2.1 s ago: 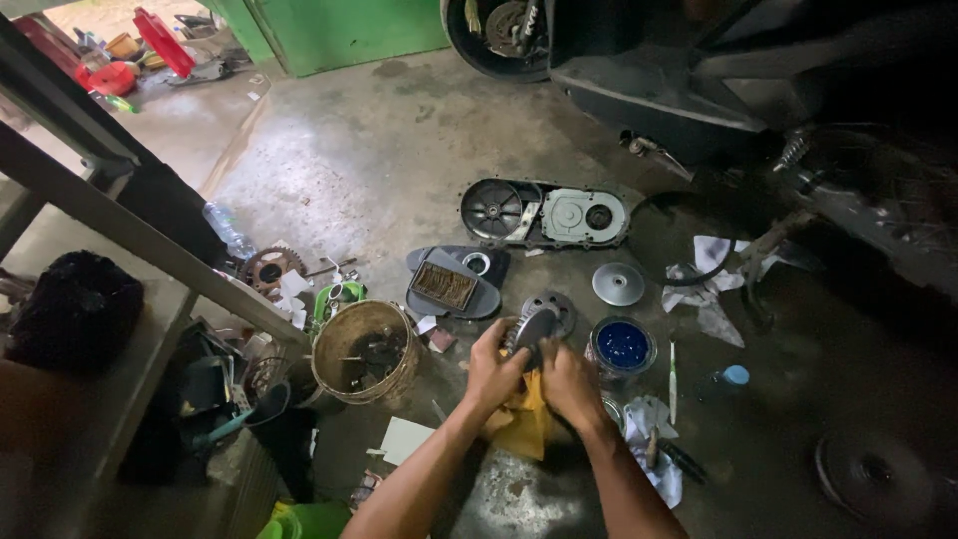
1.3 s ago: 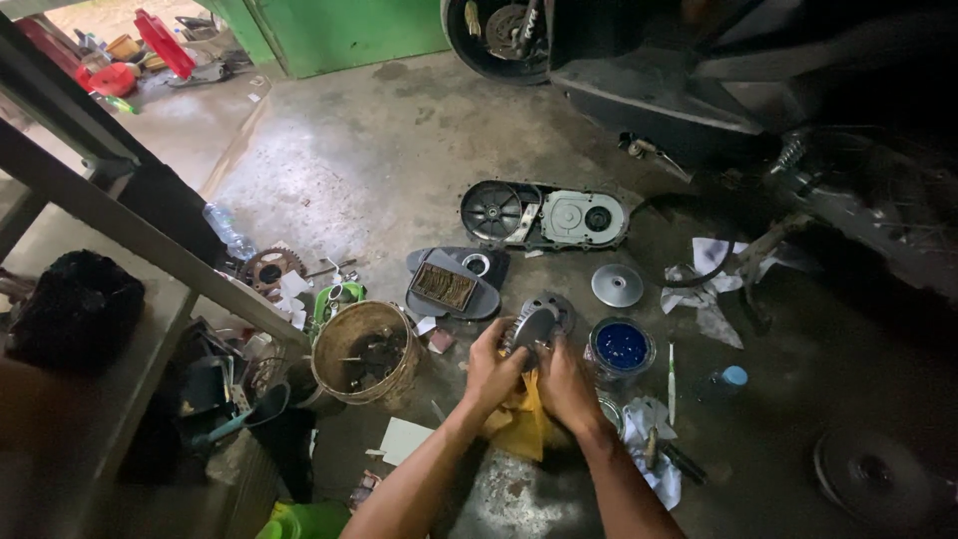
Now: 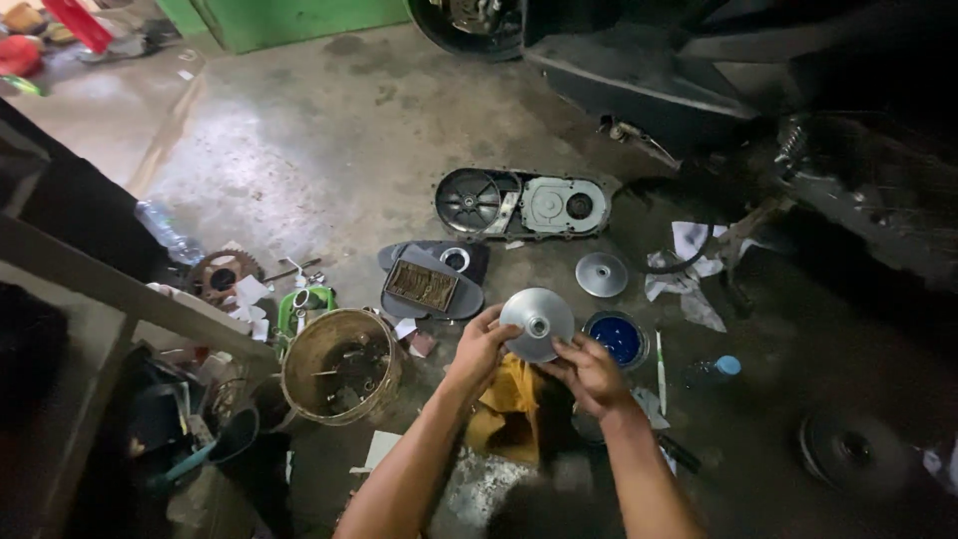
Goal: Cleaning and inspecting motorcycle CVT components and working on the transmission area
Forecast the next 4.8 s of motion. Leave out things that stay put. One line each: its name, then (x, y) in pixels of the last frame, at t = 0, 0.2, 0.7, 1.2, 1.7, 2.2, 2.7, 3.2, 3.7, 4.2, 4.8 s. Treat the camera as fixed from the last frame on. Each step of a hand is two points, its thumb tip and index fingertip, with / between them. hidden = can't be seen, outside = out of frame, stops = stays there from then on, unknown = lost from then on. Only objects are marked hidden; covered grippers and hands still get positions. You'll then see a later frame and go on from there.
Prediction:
silver variator pulley: (536, 325) (553, 323) (551, 308) (547, 301) (542, 314) (531, 323) stops
left hand: (522, 330)/(518, 306) (534, 323)/(532, 304) (515, 292)/(529, 298) (527, 297)/(513, 287) (534, 303)/(517, 290) (526, 312)/(508, 303) (530, 309)/(508, 305) (528, 319)/(513, 311) stops
right hand: (551, 339)/(548, 322) (566, 335)/(564, 318) (572, 320)/(555, 298) (571, 314)/(548, 290) (547, 309)/(559, 295) (543, 313)/(549, 300) (545, 310)/(551, 296) (546, 311)/(548, 295) (549, 314)/(549, 299) (546, 316)/(547, 301) (549, 314)/(550, 307)

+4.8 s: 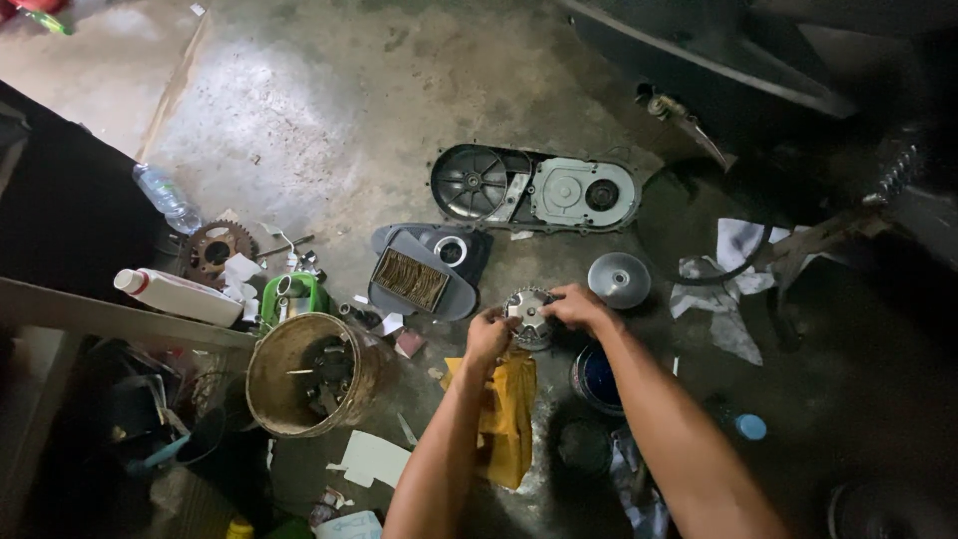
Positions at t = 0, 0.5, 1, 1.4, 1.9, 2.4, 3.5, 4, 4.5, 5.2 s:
left hand: (516, 324)/(509, 317) (508, 311)/(482, 306) (524, 310)/(523, 290) (526, 325)/(524, 309) (541, 332)/(538, 318) (594, 317)/(594, 305) (876, 303)/(863, 279) (900, 307)/(890, 275) (869, 312)/(872, 287) (871, 295)/(876, 274)
right hand: (541, 317)/(545, 307) (547, 299)/(561, 282) (569, 309)/(567, 307) (583, 353)/(583, 361) (600, 365)/(605, 368) (653, 376)/(646, 373) outside outside (947, 305)/(956, 271) outside

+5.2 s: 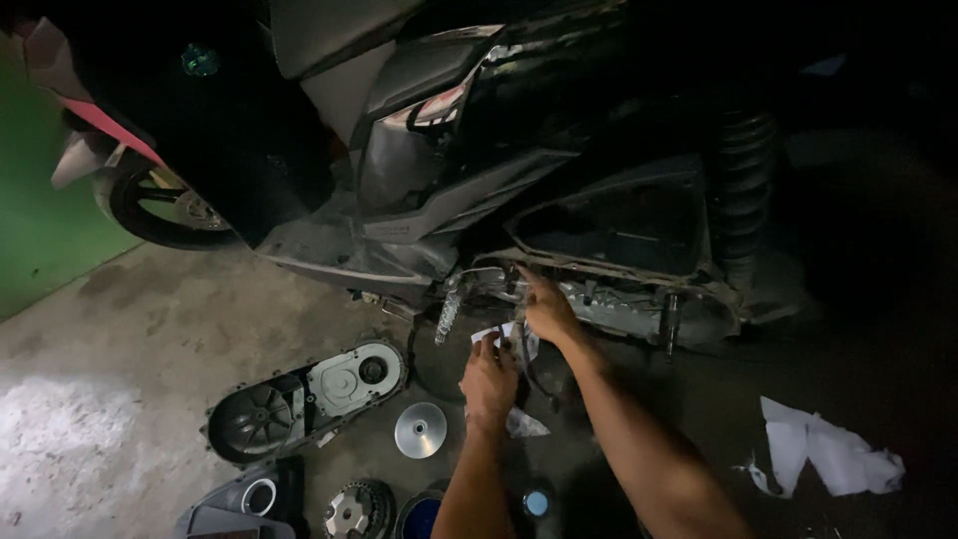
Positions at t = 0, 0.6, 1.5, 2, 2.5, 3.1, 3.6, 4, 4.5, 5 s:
left hand: (502, 353)/(499, 337) (500, 355)/(498, 336) (495, 356)/(494, 341) (493, 358)/(492, 342) (496, 358)/(495, 344) (499, 357)/(499, 342) (528, 296)/(513, 280) (466, 285)/(431, 270) (441, 274)/(433, 274) (440, 273)/(438, 273)
right hand: (533, 302)/(516, 266) (534, 309)/(521, 266) (523, 291)/(521, 275) (526, 293)/(527, 272) (516, 316)/(524, 276) (532, 314)/(524, 286) (526, 311)/(525, 280) (523, 313)/(515, 280) (529, 303)/(514, 275) (528, 281)/(527, 277)

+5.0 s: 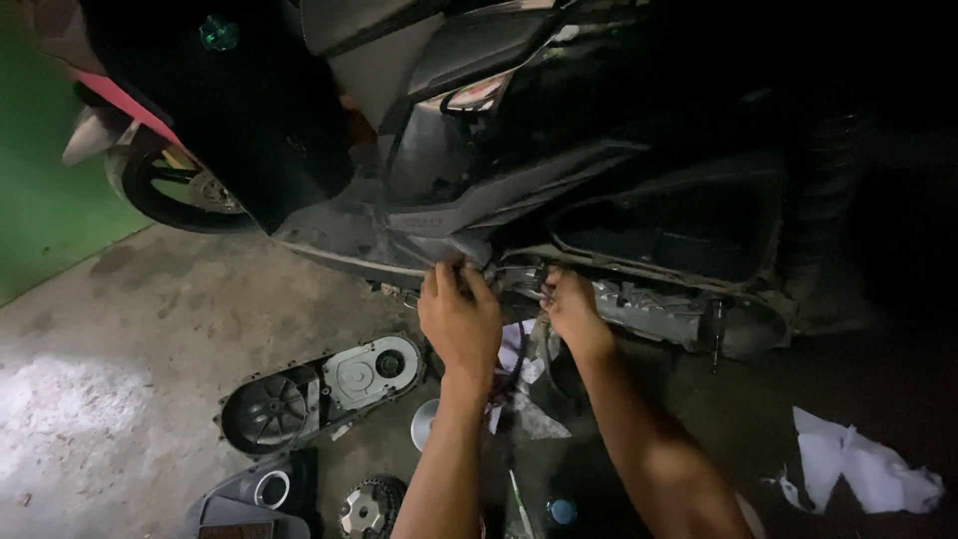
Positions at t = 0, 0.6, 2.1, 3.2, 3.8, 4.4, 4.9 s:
right hand: (549, 274)/(549, 270) (568, 261)/(556, 260) (529, 306)/(538, 269) (547, 306)/(539, 262) stops

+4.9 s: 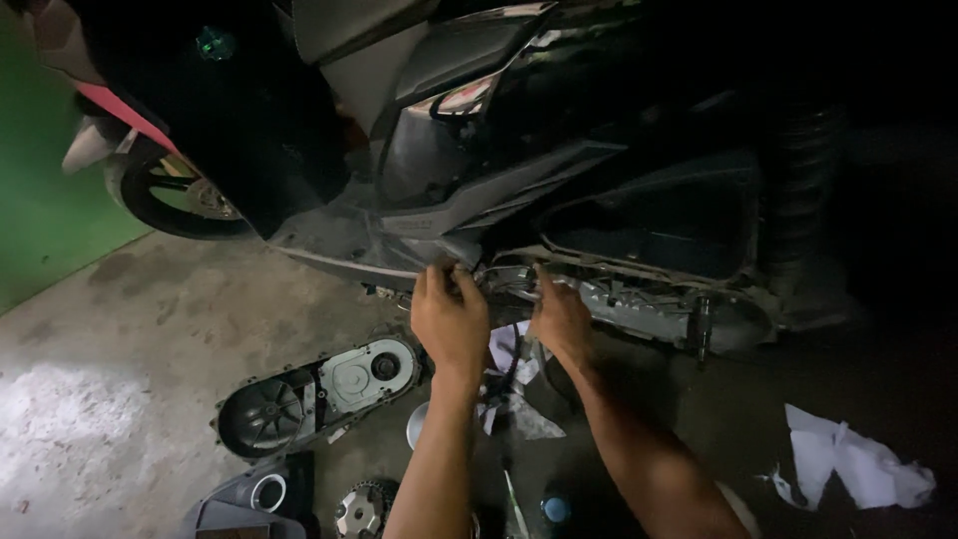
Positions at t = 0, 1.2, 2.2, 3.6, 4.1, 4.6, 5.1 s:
right hand: (539, 302)/(537, 268) (514, 296)/(522, 290) (551, 270)/(551, 277) (544, 271)/(523, 277) (536, 282)/(522, 284) (512, 301)/(526, 284) (511, 308)/(534, 273)

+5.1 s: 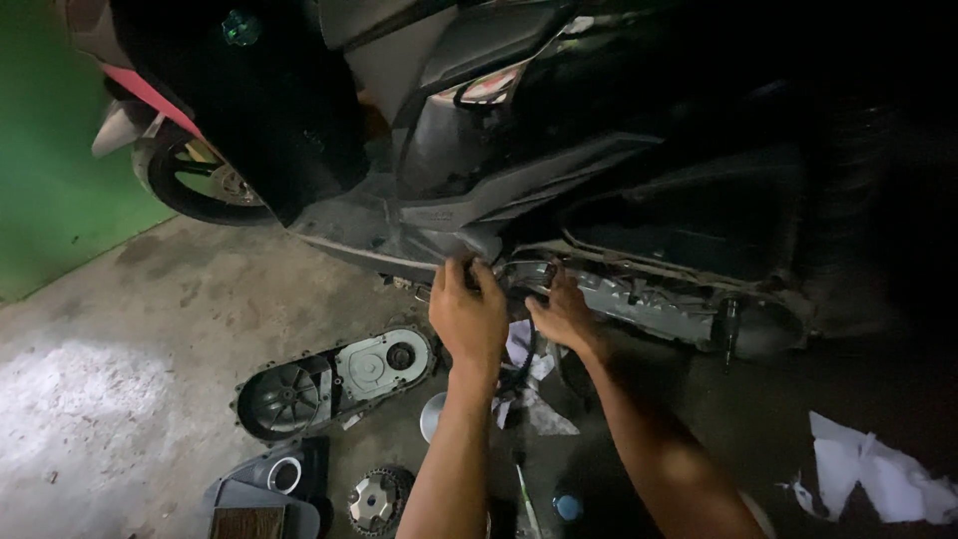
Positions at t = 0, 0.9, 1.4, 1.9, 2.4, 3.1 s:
right hand: (529, 300)/(553, 265) (558, 306)/(555, 274) (547, 305)/(563, 268) (564, 272)/(559, 266) (562, 263)/(556, 278) (539, 276)/(534, 270)

